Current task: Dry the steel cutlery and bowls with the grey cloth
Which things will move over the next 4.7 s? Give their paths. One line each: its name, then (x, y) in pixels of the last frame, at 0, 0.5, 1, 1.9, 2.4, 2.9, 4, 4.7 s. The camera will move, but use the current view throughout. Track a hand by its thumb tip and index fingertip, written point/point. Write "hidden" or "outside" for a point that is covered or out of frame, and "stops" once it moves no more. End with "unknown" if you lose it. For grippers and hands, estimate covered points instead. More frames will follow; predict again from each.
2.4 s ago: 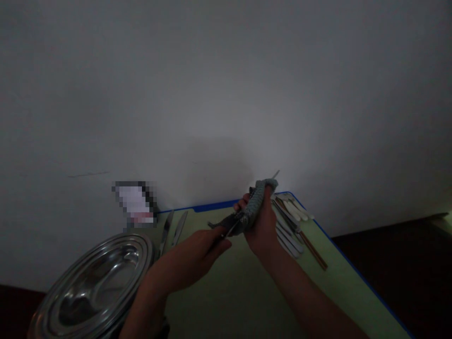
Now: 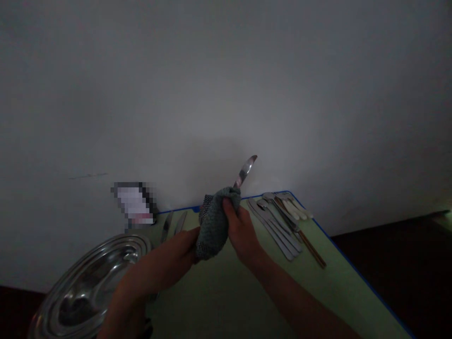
grey cloth: (214, 221) (252, 196) (224, 217) (269, 279) (269, 277) (273, 289) (281, 298) (265, 250)
steel table knife: (223, 208) (235, 219) (232, 200) (218, 224) (223, 245) (230, 259) (225, 257) (214, 263)
left hand: (205, 248)/(211, 251) (218, 243)/(211, 266) unknown
right hand: (226, 198)/(218, 208) (263, 180)/(248, 182) (229, 201)/(225, 212) (256, 262)/(257, 267) (262, 254)/(265, 266) (254, 273)/(257, 274) (260, 278)/(270, 288) (275, 238)/(260, 239)

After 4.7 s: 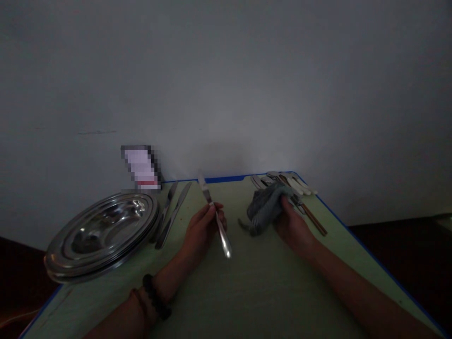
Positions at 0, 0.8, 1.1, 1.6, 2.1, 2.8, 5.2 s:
grey cloth: (265, 207) (268, 221) (267, 224) (262, 228) (271, 221) (250, 219) (251, 184)
steel table knife: (215, 213) (239, 232) (242, 233) (239, 235) (240, 239) (240, 240) (245, 214)
left hand: (219, 207)/(222, 208) (244, 234)/(245, 239) (246, 237)/(248, 244) (244, 235)/(244, 241) (247, 236)/(246, 247) (249, 234)/(246, 251) (242, 233)/(241, 247)
right hand: (276, 195)/(261, 199) (273, 205)/(252, 211) (273, 202)/(253, 208) (271, 203)/(259, 204) (285, 201)/(275, 202) (253, 201)/(251, 202) (265, 165)/(252, 173)

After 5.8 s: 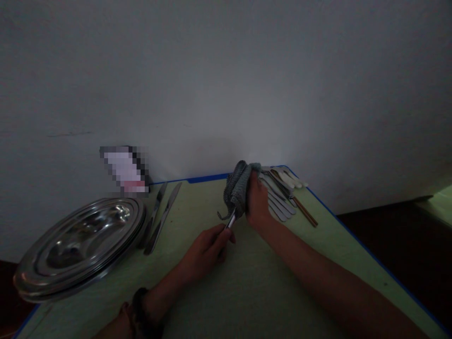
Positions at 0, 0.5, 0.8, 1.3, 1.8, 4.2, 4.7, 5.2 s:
grey cloth: (239, 187) (236, 189) (232, 195) (258, 223) (265, 228) (246, 178) (247, 182) (248, 185)
steel table knife: (234, 216) (236, 207) (238, 185) (222, 207) (231, 215) (242, 215) (239, 219) (210, 192)
left hand: (231, 229)/(234, 243) (233, 237)/(238, 256) (226, 223)/(224, 239) (200, 203)/(201, 209) (218, 214)/(215, 215) (241, 247)/(238, 266) (240, 244)/(235, 267) (214, 215)/(215, 230)
right hand: (254, 169)/(240, 181) (250, 170)/(234, 181) (232, 172)/(229, 189) (235, 213)/(245, 222) (241, 221)/(254, 228) (254, 158)/(242, 167) unknown

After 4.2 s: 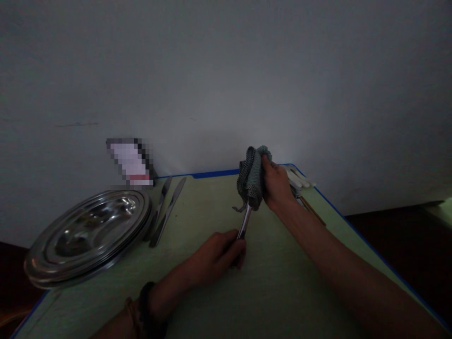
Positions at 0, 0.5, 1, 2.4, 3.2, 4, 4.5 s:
grey cloth: (253, 175) (253, 179) (254, 182) (235, 208) (235, 209) (232, 210) (222, 200)
steel table knife: (248, 212) (245, 216) (216, 188) (270, 191) (267, 189) (268, 195) (268, 195)
left hand: (246, 244)/(243, 264) (246, 241)/(239, 264) (220, 211)/(220, 226) (229, 224)/(233, 211) (231, 228)/(233, 212) (223, 219)/(221, 204) (215, 221)/(227, 204)

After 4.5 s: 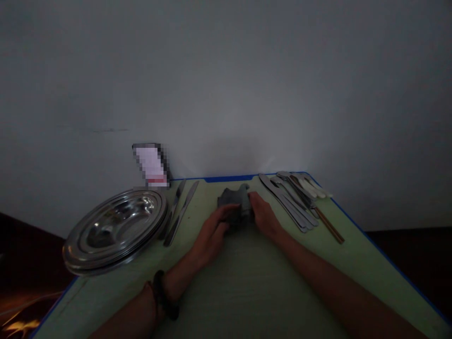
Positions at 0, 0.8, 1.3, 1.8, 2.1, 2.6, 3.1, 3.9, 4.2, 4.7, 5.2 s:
grey cloth: (234, 204) (239, 199) (238, 201) (237, 201) (237, 201) (239, 201) (242, 199) (241, 200) (240, 202) (237, 186) (238, 187)
steel table knife: (181, 214) (182, 211) (193, 208) (192, 207) (190, 206) (193, 204) (201, 211) (202, 212) (200, 209) (202, 193) (221, 194)
left hand: (227, 225)/(239, 209) (219, 216)/(209, 202) (219, 217)/(208, 202) (217, 215)/(211, 205) (218, 217)/(210, 203) (216, 216)/(210, 203) (195, 226)/(198, 227) (197, 220)/(199, 219) (197, 219)/(199, 217) (200, 198)/(210, 202) (219, 205)/(219, 211)
right hand: (250, 195)/(243, 204) (249, 200)/(252, 194) (248, 200)/(250, 195) (248, 201)/(249, 195) (248, 201)/(249, 196) (249, 199)/(252, 194) (251, 197)/(254, 193) (250, 198)/(253, 194) (249, 199)/(252, 195) (243, 187)/(241, 186) (242, 189)/(241, 188)

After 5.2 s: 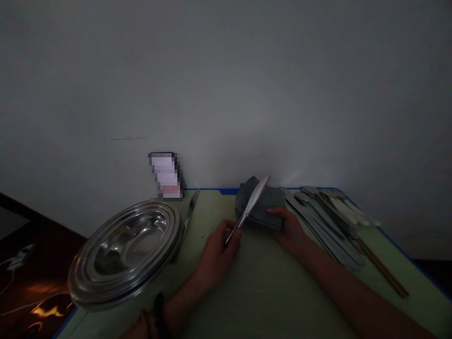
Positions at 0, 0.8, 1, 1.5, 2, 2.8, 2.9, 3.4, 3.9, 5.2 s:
grey cloth: (262, 205) (259, 210) (254, 212) (269, 207) (264, 205) (262, 214) (262, 214) (262, 215) (260, 212) hidden
steel table knife: (244, 216) (247, 219) (247, 225) (251, 230) (239, 215) (247, 231) (246, 224) (248, 233) (246, 222) (250, 223)
left hand: (242, 229)/(240, 234) (242, 231)/(246, 239) (243, 236)/(247, 242) (247, 241)/(246, 251) (236, 226)/(239, 236) (245, 237)/(246, 245) (242, 232)/(245, 241) (246, 241)/(245, 248) (243, 230)/(244, 240) (245, 234)/(246, 243)
right hand: (268, 209)/(266, 207) (265, 210)/(261, 208) (256, 219)/(252, 216) (276, 195)/(270, 201) (269, 201)/(268, 200) (269, 205)/(270, 199) (272, 204)/(271, 199) (273, 197)/(268, 198) (280, 199)/(273, 200) unknown

